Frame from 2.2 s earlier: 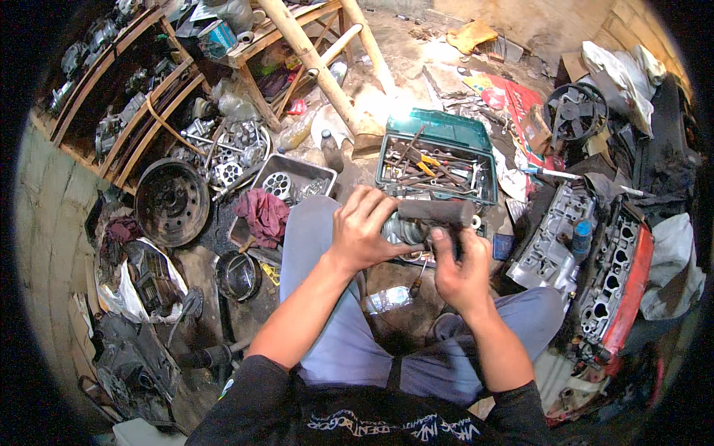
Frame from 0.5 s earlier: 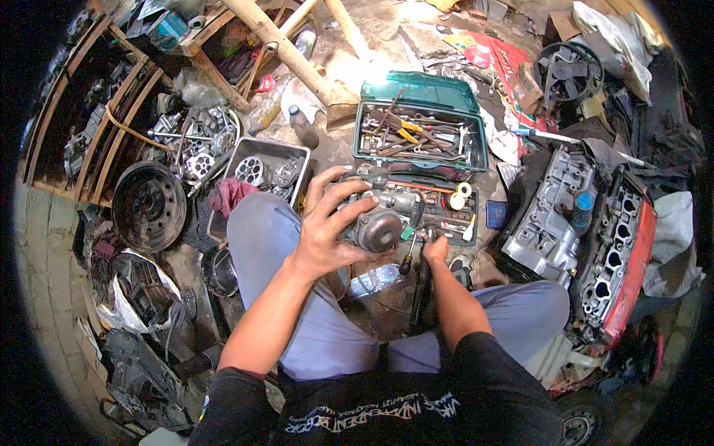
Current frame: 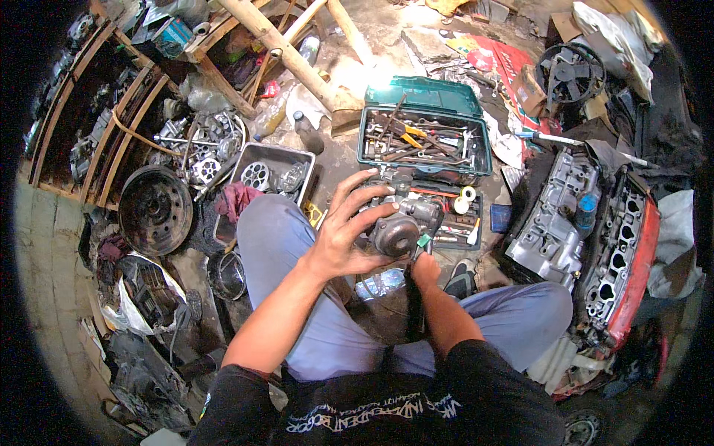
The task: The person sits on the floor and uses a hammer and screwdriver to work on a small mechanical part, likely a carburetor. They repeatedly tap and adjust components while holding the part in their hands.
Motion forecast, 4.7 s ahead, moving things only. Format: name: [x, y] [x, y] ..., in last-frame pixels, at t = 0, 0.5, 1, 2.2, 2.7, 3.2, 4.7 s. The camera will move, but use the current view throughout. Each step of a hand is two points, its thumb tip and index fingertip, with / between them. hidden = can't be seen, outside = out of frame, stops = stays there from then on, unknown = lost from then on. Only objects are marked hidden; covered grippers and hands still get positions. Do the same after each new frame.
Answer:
silver metal carburetor: [399, 223] [400, 221] [418, 246] [392, 189] [383, 190] stops
screwdriver with dark amber handle: [422, 263] [438, 256] [466, 243] [463, 259] [455, 268] [452, 263] [443, 249]
auto choke unit with green connector: [427, 221] [431, 212] [446, 255] [421, 205] [416, 211] stops
left hand: [393, 251]/[396, 206] [405, 256]/[387, 198] [402, 233]/[393, 216] [374, 183]/[380, 153] [376, 190]/[364, 154] [385, 192]/[362, 157] [395, 188]/[370, 158]
right hand: [416, 261]/[420, 262] [434, 220]/[433, 218] [442, 265]/[459, 205] [460, 269]/[454, 218] [456, 267]/[441, 227] [462, 256]/[436, 224] [449, 243]/[432, 230]

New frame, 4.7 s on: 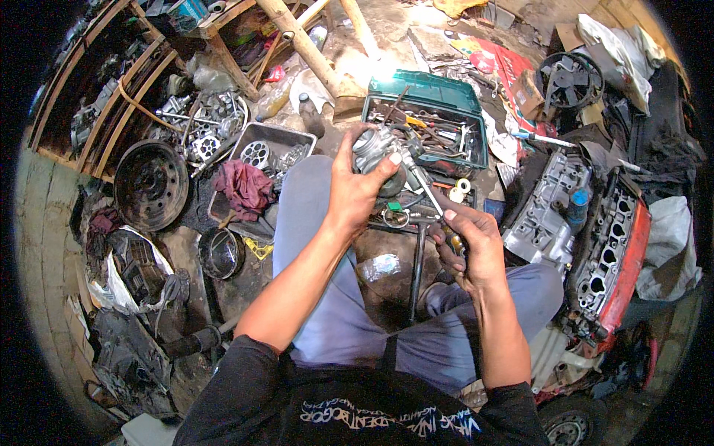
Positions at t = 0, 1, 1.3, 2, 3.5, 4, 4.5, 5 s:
silver metal carburetor: [383, 159] [375, 159] [380, 160] [382, 161] [377, 159] [390, 163] [398, 168] [395, 168]
screwdriver with dark amber handle: [444, 217] [441, 216] [432, 210] [429, 207] [442, 214] [434, 214] [439, 208] [442, 205]
left hand: [400, 156]/[377, 130] [390, 154]/[368, 129] [394, 157]/[371, 132] [396, 160]/[370, 134] [396, 161]/[366, 131] [412, 171]/[379, 134] stops
right hand: [450, 212]/[432, 201] [450, 209]/[429, 194] [435, 219]/[434, 193] [431, 227]/[428, 191] [438, 213]/[438, 200] [432, 215]/[436, 213] [439, 212]/[443, 209] [442, 207]/[448, 198]

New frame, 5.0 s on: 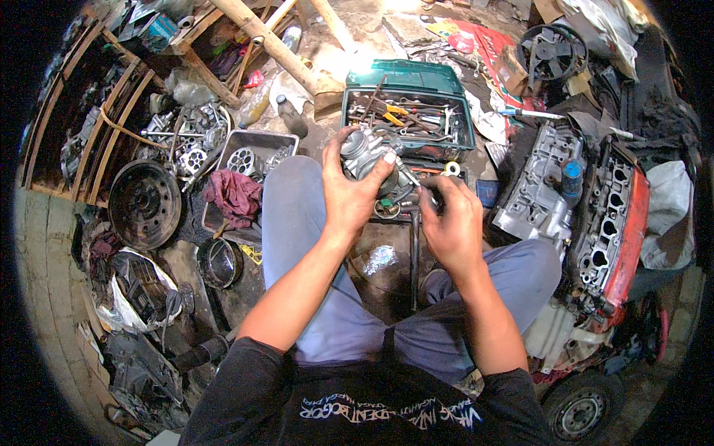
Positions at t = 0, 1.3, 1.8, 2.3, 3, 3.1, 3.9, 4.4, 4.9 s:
screwdriver with dark amber handle: [424, 192] [425, 190] [426, 190] [425, 190] [426, 191] [426, 190] [428, 192] [427, 193] [419, 221]
left hand: [392, 160]/[360, 131] [394, 164]/[365, 130] [397, 165]/[364, 128] [397, 165]/[365, 128] [397, 166]/[363, 128] [396, 166]/[362, 128] [396, 165]/[361, 124] [395, 167]/[360, 124] [360, 186]/[347, 119]
right hand: [424, 193]/[429, 184] [413, 182]/[421, 168] [414, 184]/[424, 168] [413, 183]/[424, 166] [411, 184]/[423, 166] [412, 185]/[422, 166] [413, 180]/[420, 171] [411, 182]/[421, 169] [399, 199]/[411, 186]

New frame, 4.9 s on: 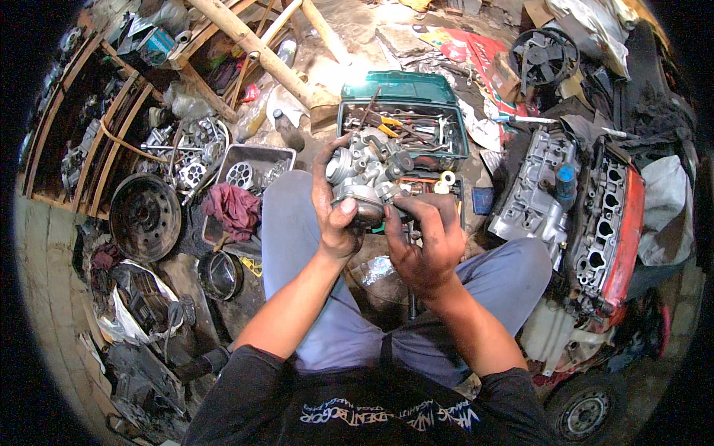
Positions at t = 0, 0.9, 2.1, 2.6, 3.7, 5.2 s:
silver metal carburetor: [361, 178] [362, 177] [342, 186] [337, 193] [343, 192] [367, 183]
screwdriver with dark amber handle: [411, 232] [409, 230] [447, 190] hidden hidden hidden
auto choke unit with green connector: [389, 193] [389, 191] [368, 198] [358, 202] hidden [392, 190]
left hand: [352, 200]/[339, 135] [355, 200]/[334, 137] [347, 179]/[321, 155] [336, 174]/[328, 166] [312, 171]/[347, 175] [343, 155]/[373, 155]
right hand: [391, 211]/[402, 198] [395, 210]/[404, 197] [426, 187]/[435, 182] [398, 253]/[404, 252] [418, 209]/[425, 207] [407, 213]/[391, 175]

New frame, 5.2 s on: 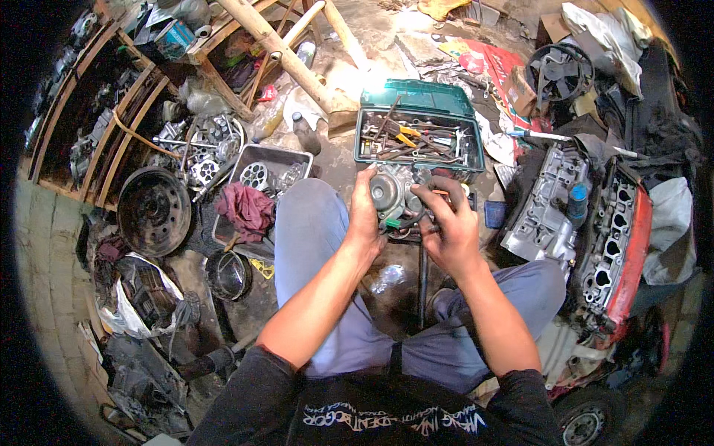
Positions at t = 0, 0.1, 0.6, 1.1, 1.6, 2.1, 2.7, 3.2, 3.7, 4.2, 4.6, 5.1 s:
silver metal carburetor: [390, 195] [391, 195] [387, 198] [378, 192] [386, 197] [383, 197] [387, 194] [329, 161] [346, 184] [354, 189] [363, 192] [373, 190]
screwdriver with dark amber handle: hidden hidden hidden hidden hidden hidden hidden hidden [432, 275] [430, 273] [437, 274] [445, 264]
auto choke unit with green connector: [415, 203] [415, 204] [411, 208] [411, 223] [413, 233] [412, 227] [415, 223] [411, 263] [412, 230] [413, 225] [421, 227] [431, 218]
left hand: [368, 165]/[397, 167] [366, 166]/[393, 168] [359, 174]/[376, 170] [349, 203]/[354, 155] [369, 187]/[376, 149] [359, 167]/[370, 151] [366, 163]/[368, 152] [291, 140]/[323, 124] [316, 157]/[344, 144] [329, 161]/[363, 149] [345, 164]/[385, 156] [343, 156]/[371, 146]
right hand: [428, 227]/[417, 189] [426, 230]/[416, 193] [409, 229]/[414, 188] [393, 235]/[407, 202] [400, 240]/[414, 216] [397, 240]/[415, 223] [399, 230]/[413, 217] [412, 253]/[409, 255] [422, 216]/[402, 236] [426, 211]/[397, 237] [431, 211]/[398, 233] [431, 214]/[427, 205]

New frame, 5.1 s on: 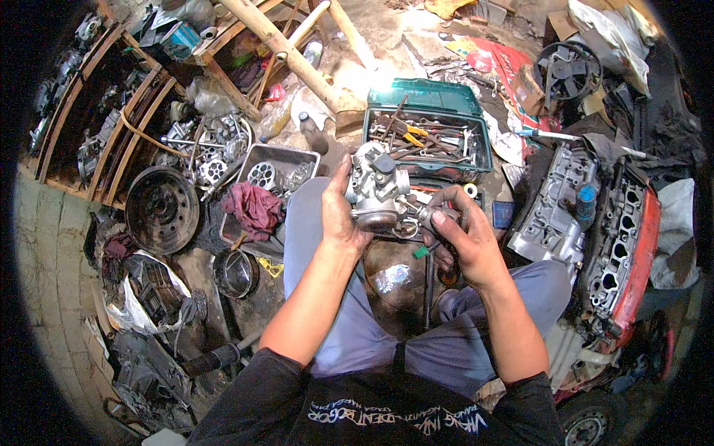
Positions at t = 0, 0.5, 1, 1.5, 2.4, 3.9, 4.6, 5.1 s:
silver metal carburetor: [377, 190] [381, 188] [380, 189] [394, 198] [406, 207] [387, 196] [383, 197] [392, 201]
screwdriver with dark amber handle: [448, 265] [454, 262] [456, 259] [455, 257] [457, 255] [466, 249] hidden hidden
auto choke unit with green connector: [435, 219] [435, 212] [436, 210] [444, 209] [453, 200] [471, 195] [427, 221] [433, 224]
left hand: [348, 155]/[376, 146] [349, 158]/[355, 145] [348, 157]/[370, 148] [386, 172]/[377, 148] [420, 190]/[396, 153] [351, 159]/[394, 156] [355, 182]/[400, 167] [369, 177]/[405, 166]
right hand: [435, 215]/[431, 205] [447, 224]/[436, 200] [452, 213]/[433, 195] [463, 207]/[437, 193] [468, 198]/[448, 185] [489, 197]/[467, 176] [425, 238]/[432, 196] [423, 237]/[431, 198]

